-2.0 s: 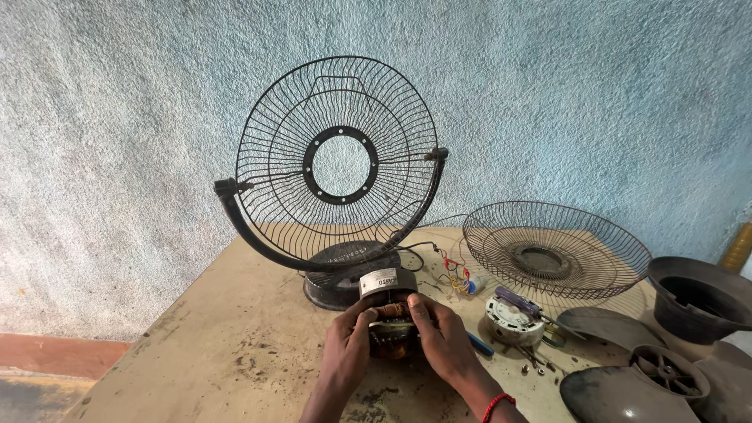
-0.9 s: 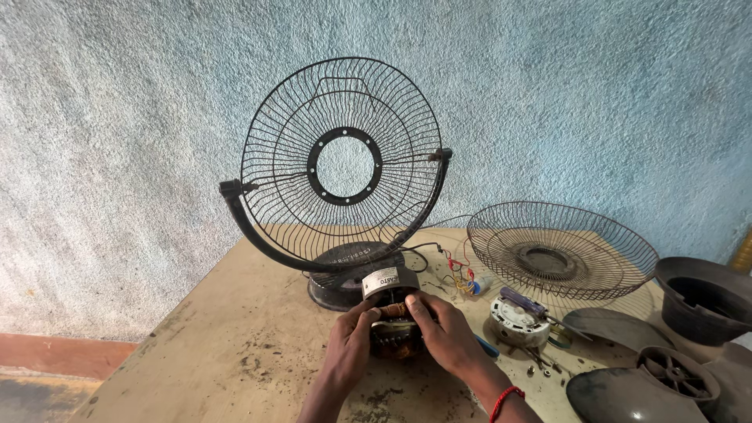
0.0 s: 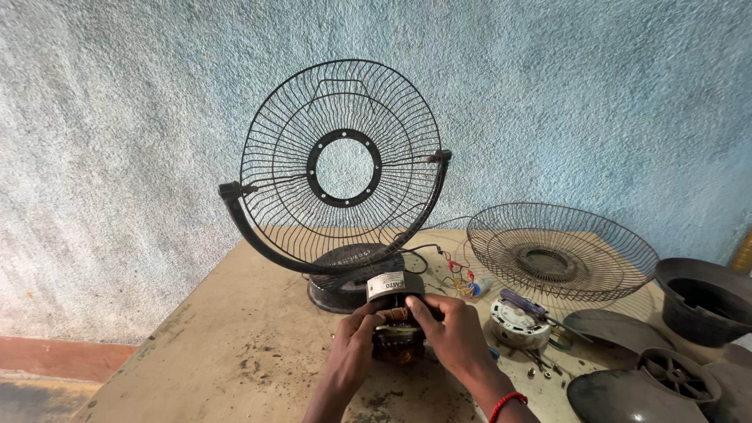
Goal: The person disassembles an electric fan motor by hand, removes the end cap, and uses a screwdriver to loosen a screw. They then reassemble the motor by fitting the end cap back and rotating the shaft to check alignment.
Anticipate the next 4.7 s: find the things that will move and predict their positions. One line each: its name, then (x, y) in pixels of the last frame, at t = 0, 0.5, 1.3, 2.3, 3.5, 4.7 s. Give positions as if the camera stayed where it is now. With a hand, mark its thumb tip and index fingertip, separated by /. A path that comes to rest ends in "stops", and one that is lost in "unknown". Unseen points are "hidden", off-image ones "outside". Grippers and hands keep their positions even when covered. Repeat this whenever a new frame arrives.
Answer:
black fan motor with copper windings: (397, 316) (398, 318) (400, 320) (415, 313) (396, 316) (383, 317)
left hand: (375, 315)/(389, 311) (378, 314)/(396, 308) (396, 328)/(398, 302) (435, 348)/(361, 269) (403, 328)/(355, 281) (387, 322)/(351, 284)
right hand: (409, 302)/(413, 308) (411, 297)/(439, 306) (390, 336)/(409, 283) (438, 307)/(433, 286) (418, 302)/(409, 299) (409, 362)/(392, 298)

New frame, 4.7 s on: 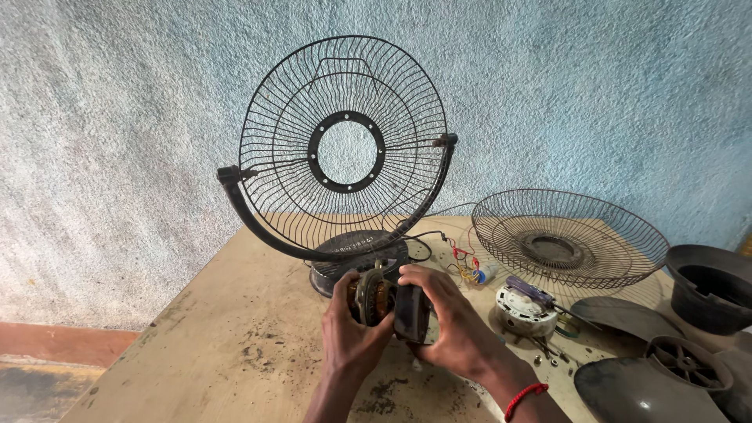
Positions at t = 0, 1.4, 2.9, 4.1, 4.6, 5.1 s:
black fan motor with copper windings: (389, 304) (385, 310) (381, 315) (378, 312) (373, 312) (383, 312)
left hand: (393, 309)/(355, 271) (382, 315)/(345, 274) (387, 321)/(349, 269) (376, 316)/(356, 270) (377, 309)/(361, 272) (386, 316)/(355, 269)
right hand: (415, 349)/(398, 285) (404, 355)/(393, 290) (387, 370)/(394, 297) (383, 365)/(390, 288) (409, 355)/(369, 315) (371, 372)/(407, 280)

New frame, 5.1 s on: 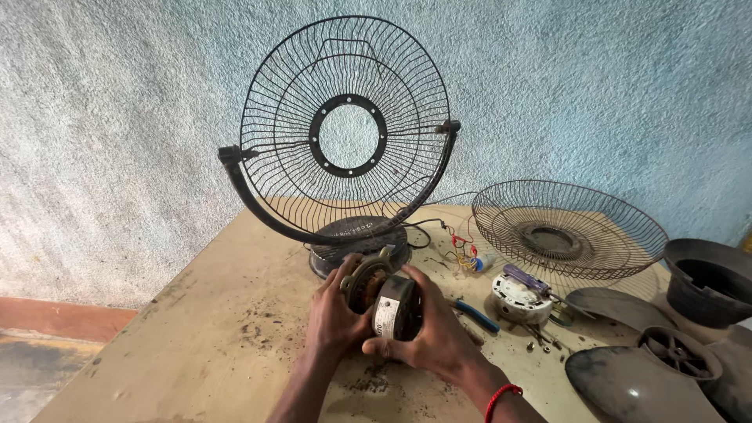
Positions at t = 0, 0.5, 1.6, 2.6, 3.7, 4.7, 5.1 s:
left hand: (384, 300)/(355, 254) (383, 305)/(356, 251) (377, 295)/(364, 256) (389, 307)/(364, 256) (387, 304)/(364, 256) (386, 303)/(373, 261) (382, 300)/(371, 261)
right hand: (367, 352)/(406, 266) (374, 326)/(393, 281) (400, 339)/(374, 294) (370, 327)/(399, 275) (368, 365)/(386, 273) (378, 345)/(395, 273) (394, 343)/(373, 289)

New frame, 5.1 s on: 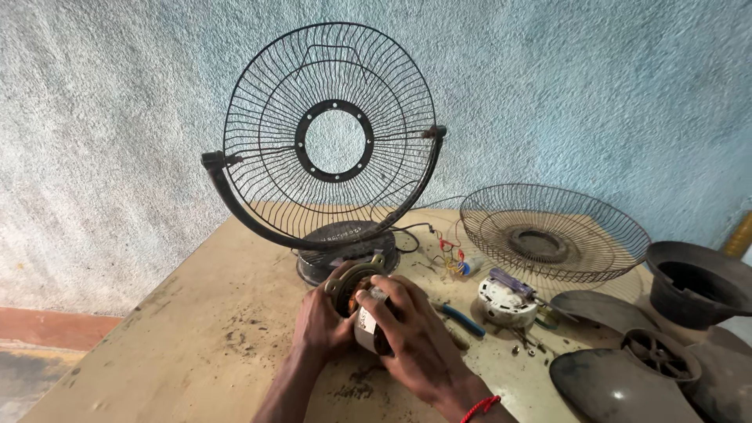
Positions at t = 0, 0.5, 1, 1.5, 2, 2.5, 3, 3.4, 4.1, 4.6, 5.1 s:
black fan motor with copper windings: (363, 305) (374, 303) (384, 302) (383, 303) (385, 304) (379, 302) (372, 306) (367, 305) (379, 299) (377, 298) (372, 297)
left hand: (370, 303)/(359, 265) (373, 308)/(351, 261) (364, 299)/(361, 276) (375, 319)/(360, 275) (368, 322)/(356, 282) (356, 324)/(352, 285) (341, 308)/(353, 275) (334, 295)/(355, 280) (352, 281)/(373, 304) (346, 280)/(334, 286) (342, 273)/(340, 276)
right hand: (382, 348)/(361, 294) (370, 344)/(388, 279) (394, 338)/(406, 273) (403, 345)/(414, 273) (421, 324)/(427, 275) (435, 301)/(426, 286) (394, 340)/(393, 286) (376, 319)/(384, 280) (400, 285)/(404, 267) (398, 277)/(393, 267) (392, 274)/(393, 278)

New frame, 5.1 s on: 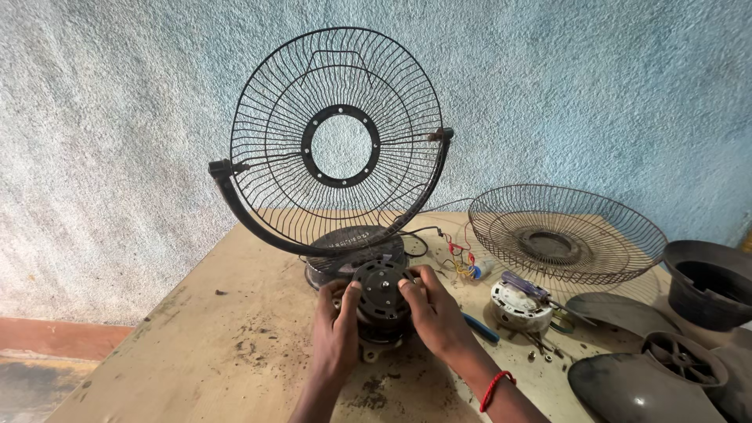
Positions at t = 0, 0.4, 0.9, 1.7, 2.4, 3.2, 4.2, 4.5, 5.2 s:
black fan motor with copper windings: (382, 303) (380, 301) (378, 300) (380, 301) (379, 291) stops
purple-handled screwdriver: (531, 290) (531, 290) (531, 290) (531, 290) (523, 286) (515, 281) (412, 231) (407, 236) (388, 226)
left hand: (351, 280)/(349, 283) (352, 276)/(368, 284) (350, 277)/(357, 271) (343, 281)/(358, 287) (404, 314)/(359, 267) (398, 308)/(358, 259) (406, 310)/(359, 258) (405, 308)/(361, 257) (401, 306)/(370, 262)
right hand: (402, 280)/(402, 284) (398, 265)/(392, 277) (395, 267)/(382, 268) (402, 274)/(392, 289) (431, 274)/(436, 283) (516, 288)/(529, 288) (421, 245)/(416, 239) (412, 251)/(413, 247) (380, 234)/(388, 231)

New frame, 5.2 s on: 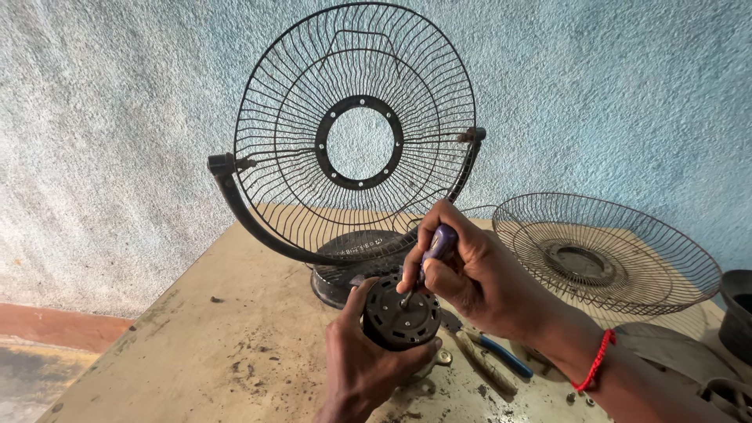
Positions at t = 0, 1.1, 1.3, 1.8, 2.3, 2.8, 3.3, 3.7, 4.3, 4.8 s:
black fan motor with copper windings: (402, 318) (406, 318) (404, 319) (409, 326) (412, 341) (418, 344) stops
purple-handled screwdriver: (432, 256) (434, 242) (425, 246) (423, 235) (424, 246) (427, 239) (429, 236) (423, 258) (425, 265) (417, 269)
left hand: (430, 341)/(392, 282) (439, 340)/(408, 290) (432, 335)/(404, 293) (430, 346)/(411, 298) (438, 320)/(407, 274) (434, 257)/(431, 233) (432, 261)/(429, 234) (420, 262)/(426, 248) (418, 259)/(423, 254) (464, 333)/(407, 253)
right hand: (417, 262)/(424, 255) (420, 244)/(425, 243) (414, 252)/(419, 249) (412, 249)/(410, 241) (435, 202)/(425, 245) (417, 210)/(394, 223) (334, 173)/(367, 210) (354, 191)/(377, 238) (330, 219)/(374, 237) (390, 176)/(412, 224)

